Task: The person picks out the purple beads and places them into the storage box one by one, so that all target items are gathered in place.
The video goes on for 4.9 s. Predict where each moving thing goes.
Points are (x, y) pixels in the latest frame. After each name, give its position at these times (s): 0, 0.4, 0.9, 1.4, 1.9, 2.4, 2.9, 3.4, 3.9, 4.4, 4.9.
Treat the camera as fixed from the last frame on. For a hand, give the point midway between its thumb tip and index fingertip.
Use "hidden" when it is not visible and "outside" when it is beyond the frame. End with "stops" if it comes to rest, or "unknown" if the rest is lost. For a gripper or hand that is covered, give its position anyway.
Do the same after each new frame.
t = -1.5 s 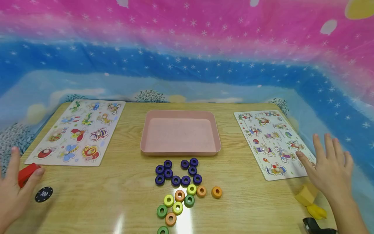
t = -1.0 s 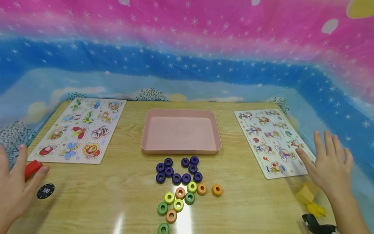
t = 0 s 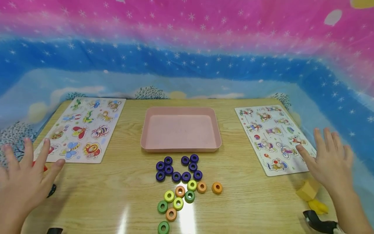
purple ring bead: (198, 175) (198, 175) (198, 175) (198, 176) (203, 151) (202, 142) stops
purple ring bead: (193, 167) (193, 167) (193, 167) (193, 167) (193, 167) (193, 167) (193, 167) (192, 167) (199, 162) (201, 131) (201, 134)
left hand: (59, 149) (107, 140) (145, 136) (147, 138) stops
right hand: (307, 138) (269, 135) (208, 167) (199, 176) (204, 152) (203, 143) (201, 147) (193, 169) (199, 162) (203, 132) (204, 132)

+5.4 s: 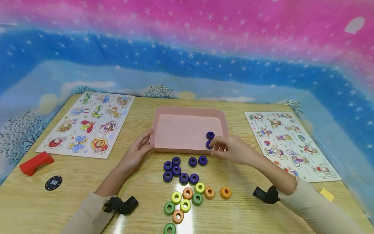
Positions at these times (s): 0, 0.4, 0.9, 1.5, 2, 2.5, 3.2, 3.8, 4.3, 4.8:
purple ring bead: (203, 161) (203, 161) (204, 166) (210, 159) (211, 135) (212, 124) (209, 126) stops
right hand: (212, 150) (206, 160) (205, 166) (211, 160) (212, 137) (213, 125) (211, 127) (211, 122) (199, 146) (195, 162)

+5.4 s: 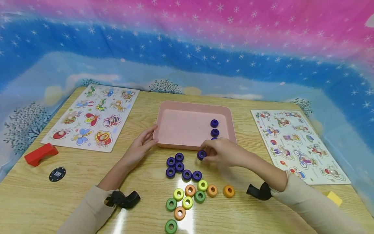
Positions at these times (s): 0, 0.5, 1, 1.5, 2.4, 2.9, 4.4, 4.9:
purple ring bead: (202, 155) (215, 116) stops
purple ring bead: (197, 175) (197, 175) (197, 175) (197, 175) (197, 175) (197, 177) (202, 140) (201, 141)
right hand: (203, 155) (215, 117) (215, 114) (215, 117) (202, 168) (198, 177) (203, 140) (200, 144)

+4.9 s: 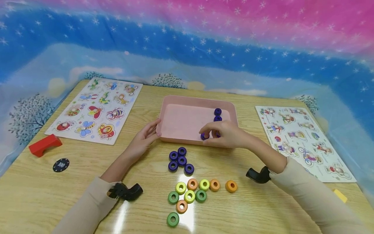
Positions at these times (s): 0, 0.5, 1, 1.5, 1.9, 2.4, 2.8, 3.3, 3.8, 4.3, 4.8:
purple ring bead: (189, 169) (189, 169) (191, 168) (206, 123) (208, 125) (207, 128) stops
purple ring bead: (182, 161) (182, 161) (182, 161) (182, 161) (182, 161) (182, 161) (182, 161) (182, 161) (185, 167) (200, 128) (211, 116)
right hand: (204, 139) (193, 167) (193, 167) (207, 124) (209, 126) (210, 124) (193, 154) (185, 162) (187, 168) (201, 129) (211, 117)

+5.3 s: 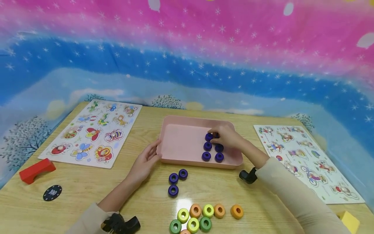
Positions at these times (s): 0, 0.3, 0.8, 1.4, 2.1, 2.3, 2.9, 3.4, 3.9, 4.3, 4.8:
purple ring bead: (183, 174) (183, 174) (183, 174) (185, 177) (207, 133) (211, 126) (209, 131) stops
purple ring bead: (174, 178) (174, 178) (174, 178) (174, 178) (174, 178) (174, 178) (174, 178) (174, 178) (174, 178) (173, 178) (186, 176)
right hand: (210, 137) (208, 133) (191, 170) (187, 178) (207, 136) (211, 127) (210, 132) (211, 132) (189, 168) (178, 177) (187, 175)

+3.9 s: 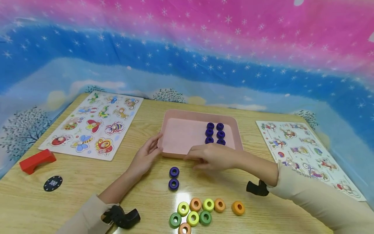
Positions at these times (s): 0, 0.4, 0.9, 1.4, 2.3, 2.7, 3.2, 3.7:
purple ring bead: (174, 172) (174, 173) (187, 171) (198, 145) stops
purple ring bead: (174, 184) (174, 184) (174, 184) (174, 184) (174, 184) (173, 185) (187, 145) (200, 137)
right hand: (191, 163) (179, 172) (188, 170) (198, 146) (181, 166) (175, 186) (188, 148) (201, 138)

